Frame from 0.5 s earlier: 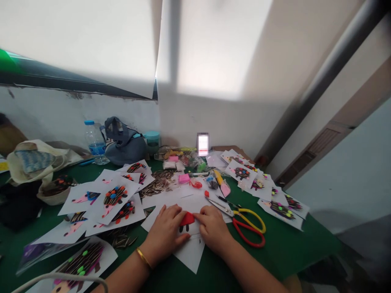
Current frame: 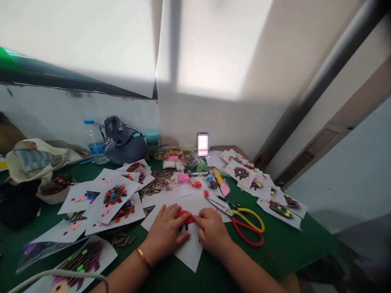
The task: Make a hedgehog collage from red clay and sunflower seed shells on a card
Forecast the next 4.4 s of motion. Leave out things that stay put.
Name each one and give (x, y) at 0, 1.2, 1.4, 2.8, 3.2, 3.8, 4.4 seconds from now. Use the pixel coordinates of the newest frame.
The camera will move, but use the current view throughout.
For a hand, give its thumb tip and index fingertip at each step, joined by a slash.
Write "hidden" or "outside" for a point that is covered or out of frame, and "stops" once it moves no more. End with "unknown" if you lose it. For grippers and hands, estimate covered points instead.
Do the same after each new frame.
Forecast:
left hand: (186, 236)/(191, 217) (186, 235)/(188, 206) (186, 235)/(186, 204) (181, 234)/(182, 200) (181, 238)/(182, 200) (173, 239)/(180, 200) (173, 238)/(180, 200)
right hand: (202, 229)/(192, 219) (199, 229)/(190, 215) (198, 226)/(189, 213) (185, 224)/(179, 220) (186, 220)/(180, 216) (187, 224)/(178, 219) (188, 218)/(179, 212)

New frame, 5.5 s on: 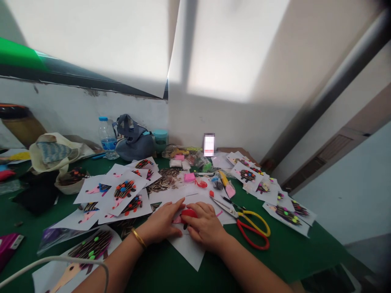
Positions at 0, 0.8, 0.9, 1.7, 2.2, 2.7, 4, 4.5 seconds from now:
right hand: (188, 229)/(181, 218) (191, 227)/(188, 210) (191, 228)/(188, 209) (194, 234)/(192, 209) (192, 238)/(188, 213) (186, 242)/(182, 217) (198, 230)/(197, 208) (196, 238)/(192, 218)

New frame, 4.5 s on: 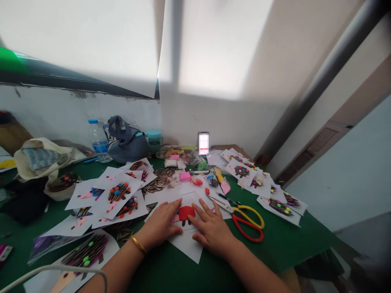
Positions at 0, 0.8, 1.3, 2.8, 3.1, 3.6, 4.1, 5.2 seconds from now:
small lump of red clay: (207, 191) (207, 191) (207, 191) (207, 191) (207, 190) (183, 208) (183, 207) (173, 204)
left hand: (181, 232)/(183, 200) (182, 228)/(183, 200) (183, 230)/(183, 201) (178, 223)/(183, 202) (178, 219)/(181, 198) (181, 207)/(184, 202) (182, 206)/(182, 206) (179, 204)/(179, 199)
right hand: (192, 236)/(188, 217) (194, 225)/(193, 212) (190, 217)/(190, 204) (201, 207)/(196, 201) (207, 192)/(207, 190) (185, 207)/(181, 201) (192, 203)/(188, 197) (206, 172)/(205, 174)

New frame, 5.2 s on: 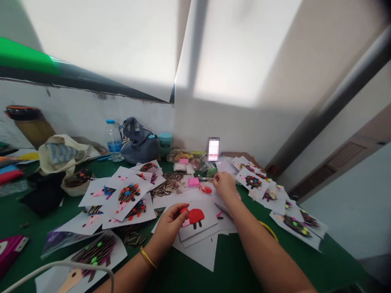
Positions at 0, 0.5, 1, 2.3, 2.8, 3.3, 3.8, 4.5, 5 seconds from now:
small lump of red clay: (184, 211) (186, 211) (185, 210) (193, 210) hidden hidden hidden hidden (185, 203)
red clay in clear plastic wrapper: (206, 190) (206, 190) (206, 187) (201, 214) (201, 215) (202, 216) (203, 214) (203, 215) (203, 211)
left hand: (190, 211)/(189, 206) (191, 211)/(191, 207) (188, 209)/(189, 207) (200, 211)/(195, 206) (199, 214)/(199, 210) (201, 219)/(203, 218) (196, 216)/(198, 216) (197, 217)/(196, 213) (191, 206)/(188, 199)
right hand: (216, 179)/(215, 181) (218, 190)/(219, 194) (208, 188)/(207, 189) (208, 213)/(202, 208) (207, 214)/(206, 217) (208, 215)/(204, 219) (204, 221)/(199, 210) (205, 218)/(202, 217) (209, 213)/(206, 209)

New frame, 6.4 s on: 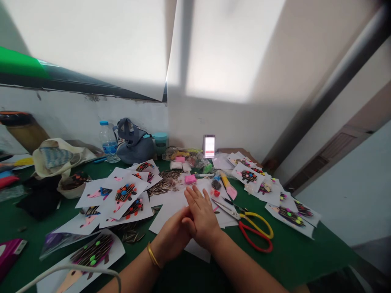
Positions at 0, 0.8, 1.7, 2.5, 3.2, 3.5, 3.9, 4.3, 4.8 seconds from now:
small lump of red clay: hidden hidden (192, 211) (191, 212) (215, 191) (210, 194) (191, 213) hidden hidden
left hand: (188, 205)/(201, 205) (173, 201)/(185, 192) (191, 207)/(195, 213) (191, 205)/(192, 216) (174, 194)/(179, 197) (175, 194)/(179, 198) (195, 211)/(193, 208) (193, 209)/(190, 204) (190, 207)/(187, 201)
right hand: (183, 220)/(185, 193) (162, 250)/(164, 207) (189, 215)/(187, 209) (190, 216)/(187, 209) (212, 193)/(213, 187) (209, 196)/(208, 193) (188, 217)/(188, 212) (213, 190)/(218, 192) (208, 197)/(208, 194)

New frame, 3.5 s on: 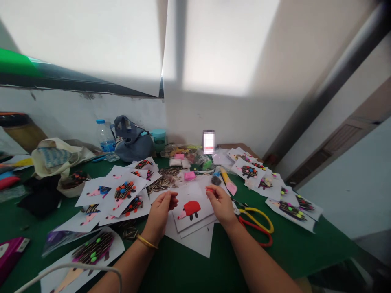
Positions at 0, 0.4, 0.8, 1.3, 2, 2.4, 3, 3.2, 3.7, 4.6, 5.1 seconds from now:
small lump of red clay: (208, 190) (189, 209) hidden hidden hidden hidden hidden hidden hidden hidden hidden
stack of finished hedgehog cards: (125, 194) (125, 194) (125, 194) (125, 194) (125, 194) (125, 194) (124, 195) (122, 192) (112, 188) stops
left hand: (173, 191)/(177, 195) (193, 207)/(192, 204) (191, 205)/(189, 201) (188, 203)/(185, 198) (177, 201)/(179, 198) (174, 207)/(171, 195) (134, 214)/(139, 214) (130, 212)/(135, 213) (124, 208)/(125, 204) (156, 206)/(147, 206) (152, 203)/(154, 204)
right hand: (208, 192)/(206, 189) (186, 214)/(187, 209) (212, 186)/(217, 188) (207, 193)/(207, 190) (218, 191)/(215, 187) (210, 192)/(207, 189) (209, 195)/(206, 193) (209, 196)/(207, 194) (209, 196)/(206, 194) (208, 198)/(204, 197) (207, 200)/(203, 198)

